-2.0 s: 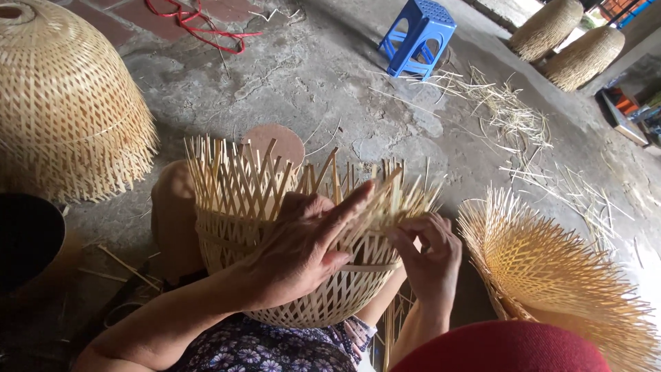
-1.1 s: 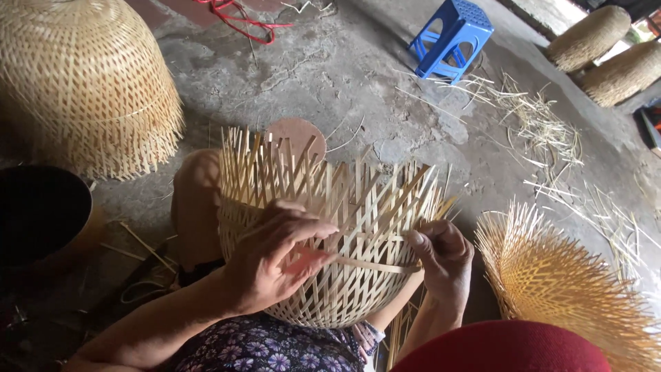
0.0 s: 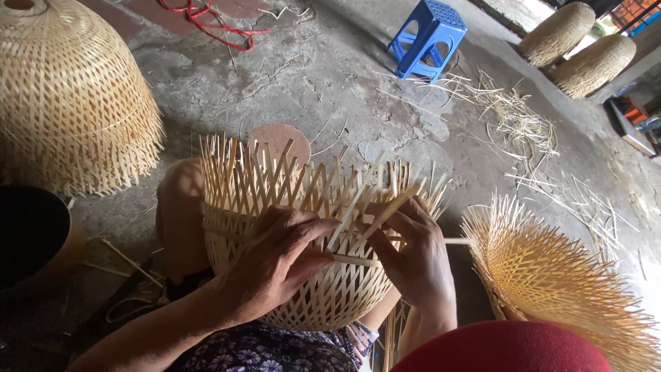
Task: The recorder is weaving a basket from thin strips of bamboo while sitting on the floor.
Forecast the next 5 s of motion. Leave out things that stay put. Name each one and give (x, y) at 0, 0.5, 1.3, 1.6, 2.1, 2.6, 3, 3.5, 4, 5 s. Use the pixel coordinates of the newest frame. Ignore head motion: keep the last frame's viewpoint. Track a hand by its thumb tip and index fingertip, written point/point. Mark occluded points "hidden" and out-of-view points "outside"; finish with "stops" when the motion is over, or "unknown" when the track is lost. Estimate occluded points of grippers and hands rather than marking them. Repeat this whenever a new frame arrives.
left hand: (330, 268)/(333, 224) (330, 268)/(332, 218) (330, 270)/(333, 220) (331, 271)/(333, 214) (331, 272)/(323, 236) (332, 269)/(326, 233) (335, 271)/(314, 214) (335, 273)/(317, 211) (335, 271)/(306, 216) (324, 270)/(299, 216)
right hand: (364, 227)/(367, 215) (368, 233)/(370, 228) (354, 230)/(360, 219) (370, 233)/(376, 219) (365, 221)/(360, 215) (334, 224)/(337, 216) (326, 224)/(335, 205) (329, 228)/(328, 209) (327, 217)/(329, 203) (398, 237)/(402, 241)

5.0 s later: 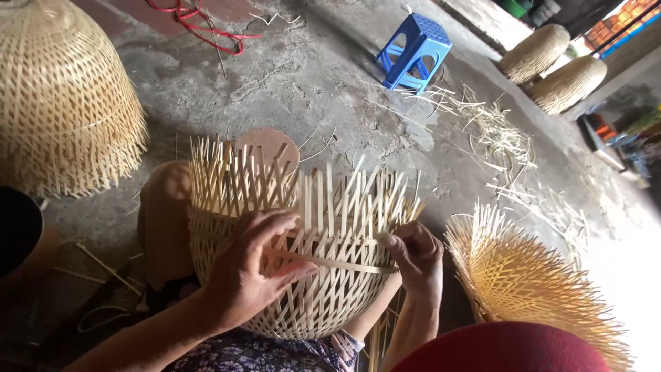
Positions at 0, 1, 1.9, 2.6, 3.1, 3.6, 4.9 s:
left hand: (314, 270)/(291, 215) (238, 256)/(204, 189) (194, 189)/(183, 162) (197, 203)/(168, 174) (252, 265)/(224, 166) (262, 256)/(236, 163) (305, 257)/(298, 245)
right hand: (387, 238)/(391, 243) (470, 278)/(459, 271) (427, 258)/(431, 233) (402, 259)/(409, 219) (410, 274)/(416, 239) (416, 317)/(418, 297) (313, 234)/(333, 188)

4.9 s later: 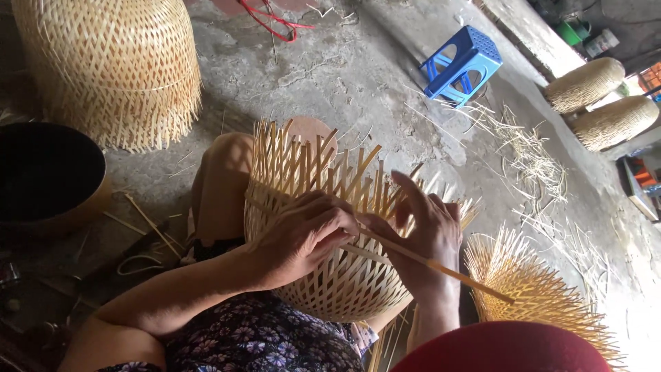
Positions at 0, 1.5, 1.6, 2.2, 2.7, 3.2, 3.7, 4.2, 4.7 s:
left hand: (350, 244)/(348, 231) (363, 240)/(367, 221) (363, 238)/(368, 225) (375, 243)/(375, 234) (365, 253)/(360, 240) (367, 257)/(360, 243) (360, 255)/(357, 243) (363, 242)/(362, 221) (360, 244)/(359, 232)
right hand: (362, 223)/(388, 184) (398, 247)/(408, 236) (397, 241)/(409, 234) (403, 242)/(418, 224) (370, 257)/(385, 247) (372, 237)/(375, 223) (375, 232)/(377, 229) (405, 244)/(416, 236) (389, 246)/(395, 234)

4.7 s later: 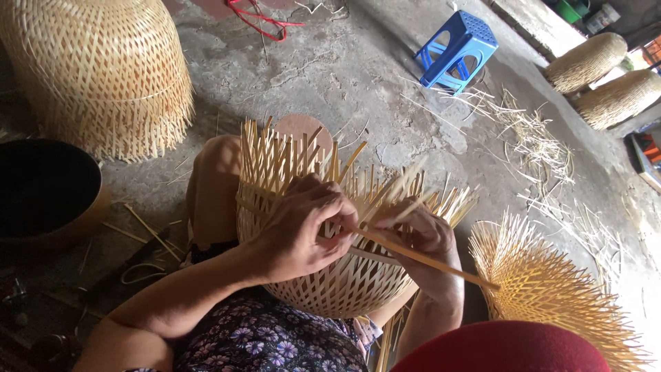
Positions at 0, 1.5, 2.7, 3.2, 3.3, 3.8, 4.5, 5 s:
left hand: (350, 237)/(347, 225) (369, 242)/(380, 229) (380, 263)/(398, 184) (308, 212)/(313, 199) (327, 232)/(331, 215) (356, 243)/(344, 228) (349, 239)/(354, 223) (353, 232)/(365, 219)
right hand: (380, 238)/(384, 225) (384, 241)/(389, 232) (380, 241)/(386, 220) (390, 239)/(390, 220) (390, 235)/(389, 219) (400, 245)/(406, 238) (415, 233)/(430, 229) (411, 230)/(423, 230)

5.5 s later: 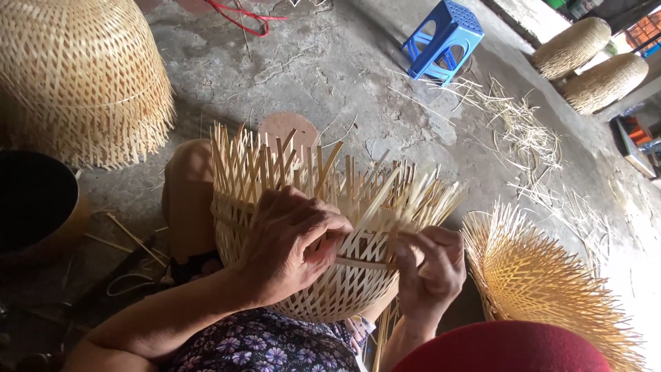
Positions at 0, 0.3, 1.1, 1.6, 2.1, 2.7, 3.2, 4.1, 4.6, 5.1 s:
unfinished woven bamboo basket: (320, 227) (320, 227) (319, 229) (314, 231) (315, 234) (314, 233) (309, 237) (318, 238) (321, 233) (319, 227)
left hand: (338, 243)/(343, 230) (337, 239)/(342, 231) (351, 247)/(341, 233) (353, 251)/(344, 217) (348, 251)/(340, 221) (339, 254)/(337, 204) (334, 258)/(316, 201) (320, 255)/(319, 238) (318, 236)/(314, 231) (325, 252)/(315, 247)
right hand: (395, 240)/(403, 233) (368, 225)/(376, 208) (361, 228)/(365, 212) (359, 237)/(370, 227) (359, 231)/(366, 226) (345, 227)/(349, 211) (336, 228)/(340, 218) (411, 249)/(420, 251) (414, 235)/(414, 240) (406, 233)/(407, 246)

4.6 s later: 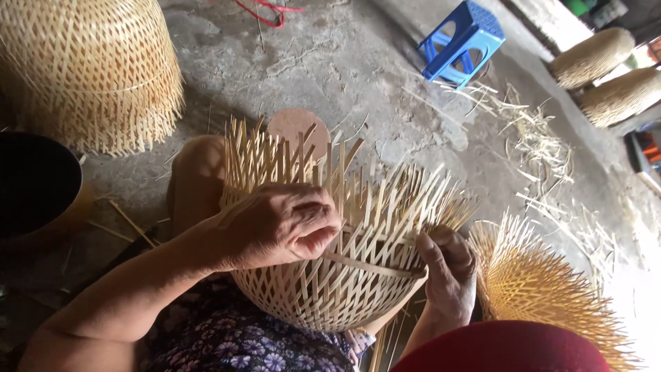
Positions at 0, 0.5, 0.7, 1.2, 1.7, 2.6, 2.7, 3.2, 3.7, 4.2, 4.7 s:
unfinished woven bamboo basket: (333, 231) (332, 225) (330, 224) (333, 227) (333, 209) (330, 206) (331, 207) (332, 212) (332, 217) (332, 225) (343, 224)
left hand: (330, 234)/(327, 229) (337, 251)/(327, 245) (334, 246)/(327, 242) (342, 246)/(351, 229) (335, 240)/(337, 224) (327, 262)/(338, 231) (326, 266)/(338, 233) (334, 274)/(339, 224) (329, 274)/(347, 225) (346, 268)/(355, 228) (346, 272)/(359, 224)
right hand: (426, 240)/(426, 246) (419, 237)/(419, 251) (417, 233)/(421, 250) (413, 233)/(414, 245) (427, 207)/(432, 223) (428, 201)/(430, 214) (427, 201)/(429, 214) (421, 209)/(421, 224) (417, 222)/(417, 238) (412, 232)/(413, 246) (452, 249)/(443, 259)

